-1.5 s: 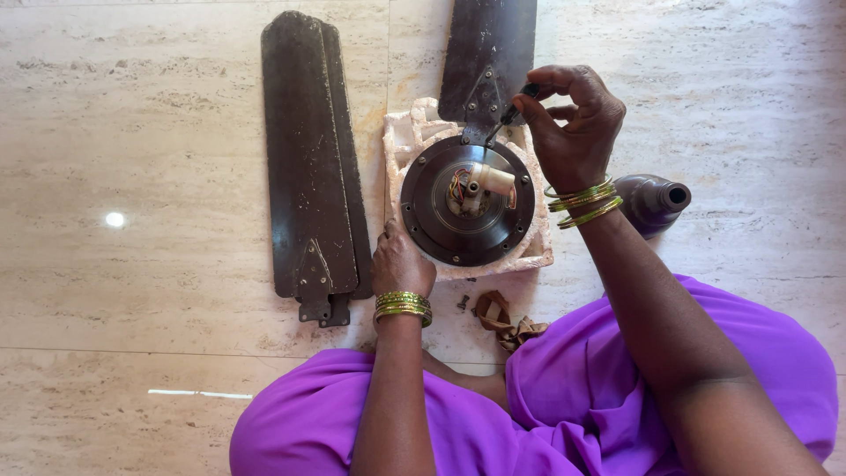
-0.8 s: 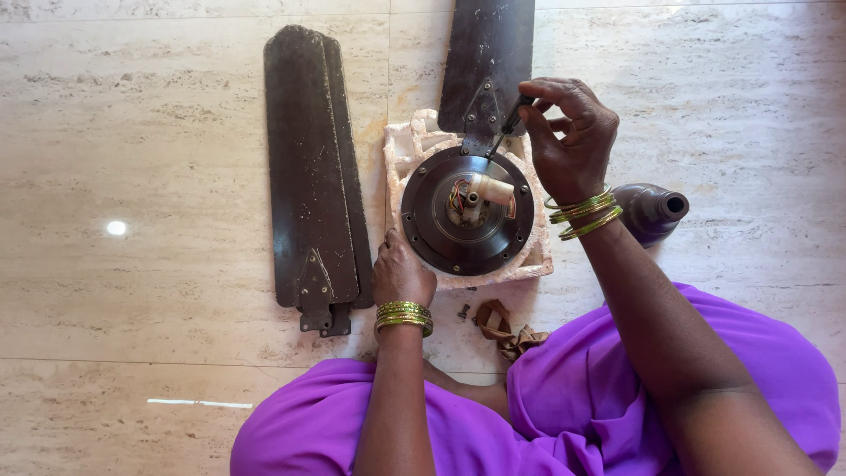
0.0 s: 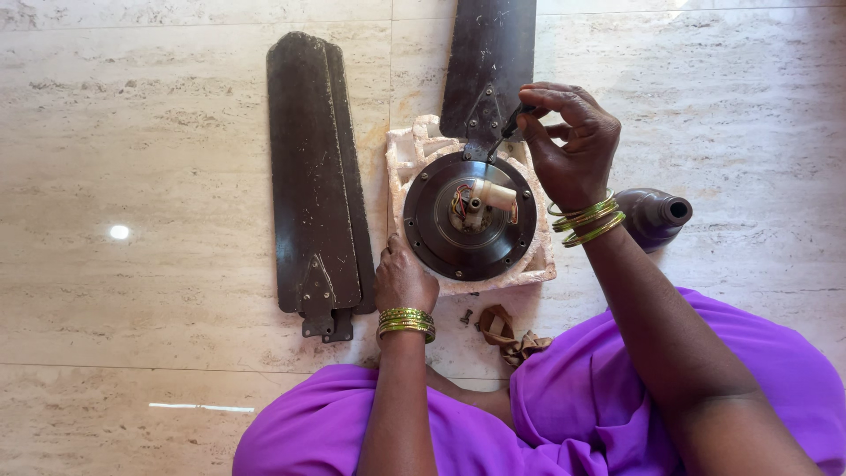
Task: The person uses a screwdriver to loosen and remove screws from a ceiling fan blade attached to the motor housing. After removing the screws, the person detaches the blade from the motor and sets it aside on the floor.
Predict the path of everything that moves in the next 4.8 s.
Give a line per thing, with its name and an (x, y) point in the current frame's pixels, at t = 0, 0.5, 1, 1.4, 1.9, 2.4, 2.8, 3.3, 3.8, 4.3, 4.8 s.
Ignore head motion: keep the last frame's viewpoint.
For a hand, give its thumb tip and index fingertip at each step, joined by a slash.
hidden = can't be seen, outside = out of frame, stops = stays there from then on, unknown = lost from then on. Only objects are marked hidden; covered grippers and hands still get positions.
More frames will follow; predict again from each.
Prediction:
black-handled screwdriver: (510, 130) (512, 128) (513, 129) (511, 131) (538, 138) (519, 148) (538, 156) (564, 167) (590, 178) (594, 175) (545, 139)
small metal screw: (488, 159) (488, 159) (488, 159) (488, 159) (488, 159) (488, 156) (486, 157) (491, 157) (493, 157) (495, 158) (522, 135)
right hand: (519, 118)/(524, 95) (526, 115)/(525, 91) (525, 115)/(525, 88) (516, 119)/(521, 90) (510, 145)/(518, 136) (488, 160)/(510, 158) (484, 158)/(508, 157) (490, 159)/(506, 156) (497, 162)/(496, 154) (497, 162)/(499, 155) (528, 138)/(529, 133)

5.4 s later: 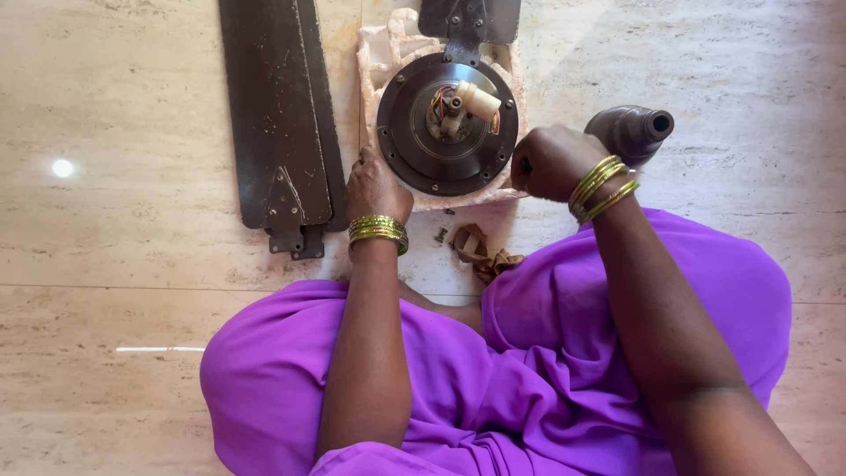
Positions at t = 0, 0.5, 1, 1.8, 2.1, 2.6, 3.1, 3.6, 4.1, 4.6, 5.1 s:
black-handled screwdriver: (525, 165) (528, 226) (551, 237) (569, 220) (531, 147) (472, 57) (530, 80) (515, 60) (511, 56) stops
brown cloth strip: (482, 254) (477, 255) (472, 255) (492, 266) stops
left hand: (388, 182)/(372, 158) (392, 181)/(374, 158) (393, 183)/(374, 158) (391, 183)/(373, 159) (387, 191)/(369, 167) (384, 190)/(364, 166) (385, 189)/(366, 166) (372, 180)/(355, 156) (437, 73)/(435, 70) (435, 61)/(430, 68) (435, 73)/(435, 68)
right hand: (526, 180)/(523, 180) (457, 233)/(451, 231) (466, 247)/(475, 230) (491, 257)/(498, 241) (507, 159)/(515, 154) (450, 62)/(450, 58) (431, 71)/(447, 61) (488, 50)/(496, 49) (481, 55)/(487, 40) (478, 61)/(486, 44) (479, 62)/(484, 45)

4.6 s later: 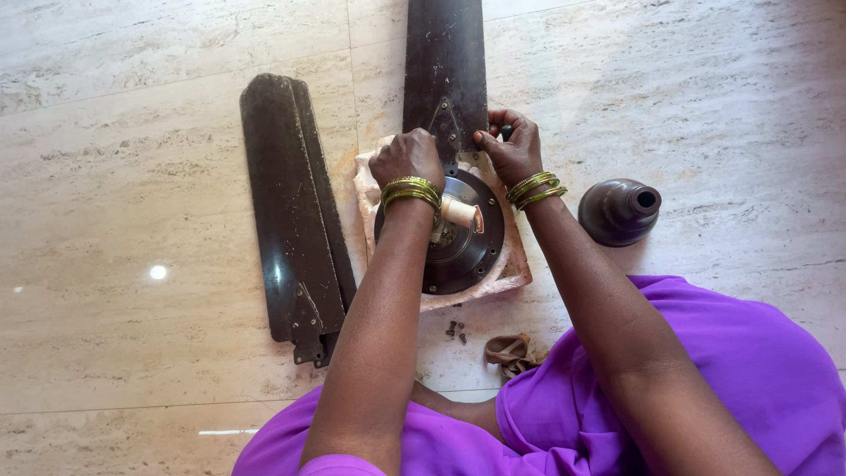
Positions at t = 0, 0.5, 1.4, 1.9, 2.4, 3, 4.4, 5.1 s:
black-handled screwdriver: (506, 131) (504, 131) (480, 104) (436, 142) (432, 144) (416, 150) (428, 146) (428, 149)
left hand: (424, 150)/(422, 155) (425, 160)/(426, 154) (400, 210)/(399, 190) (411, 233)/(397, 195) stops
right hand: (475, 136)/(480, 118) (475, 137)/(480, 119) (468, 96)/(474, 64) (427, 142)/(432, 125) (429, 148)/(424, 121) (412, 156)/(405, 130) (423, 143)/(437, 131) (424, 141)/(433, 122)

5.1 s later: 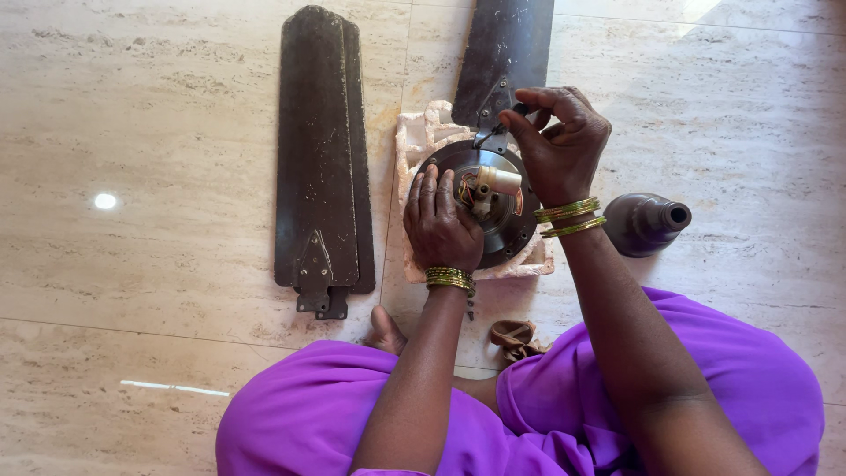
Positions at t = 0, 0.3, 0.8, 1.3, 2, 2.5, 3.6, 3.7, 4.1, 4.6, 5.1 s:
right hand: (501, 115)/(518, 97) (505, 118)/(509, 98) (503, 113)/(518, 101) (506, 116)/(514, 97) (503, 114)/(522, 102) (506, 112)/(517, 91) (510, 109)/(540, 90) (506, 106)/(540, 94) (507, 110)/(519, 95) (515, 105)/(532, 93) (511, 115)/(514, 97)

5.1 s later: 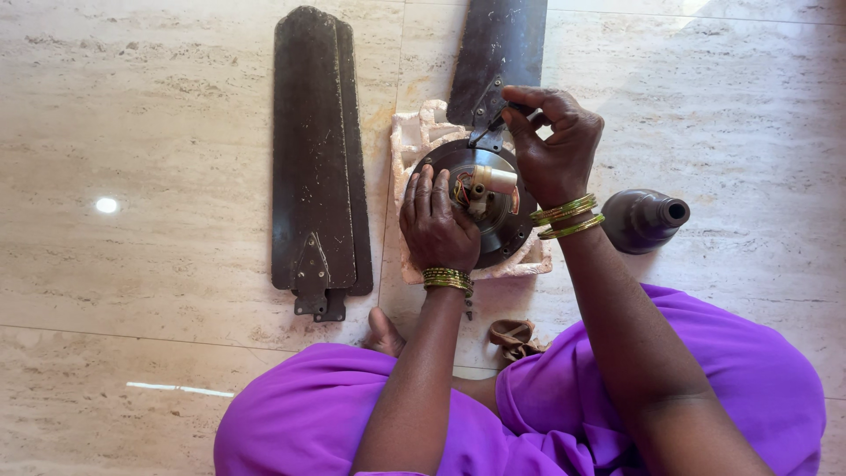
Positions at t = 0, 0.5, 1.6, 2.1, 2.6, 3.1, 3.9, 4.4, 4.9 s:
right hand: (506, 112)/(509, 93) (504, 105)/(530, 94) (512, 108)/(516, 83) (505, 106)/(516, 89) (495, 114)/(508, 97) (508, 103)/(517, 79) (514, 101)/(521, 79) (498, 107)/(519, 84) (501, 104)/(527, 97)

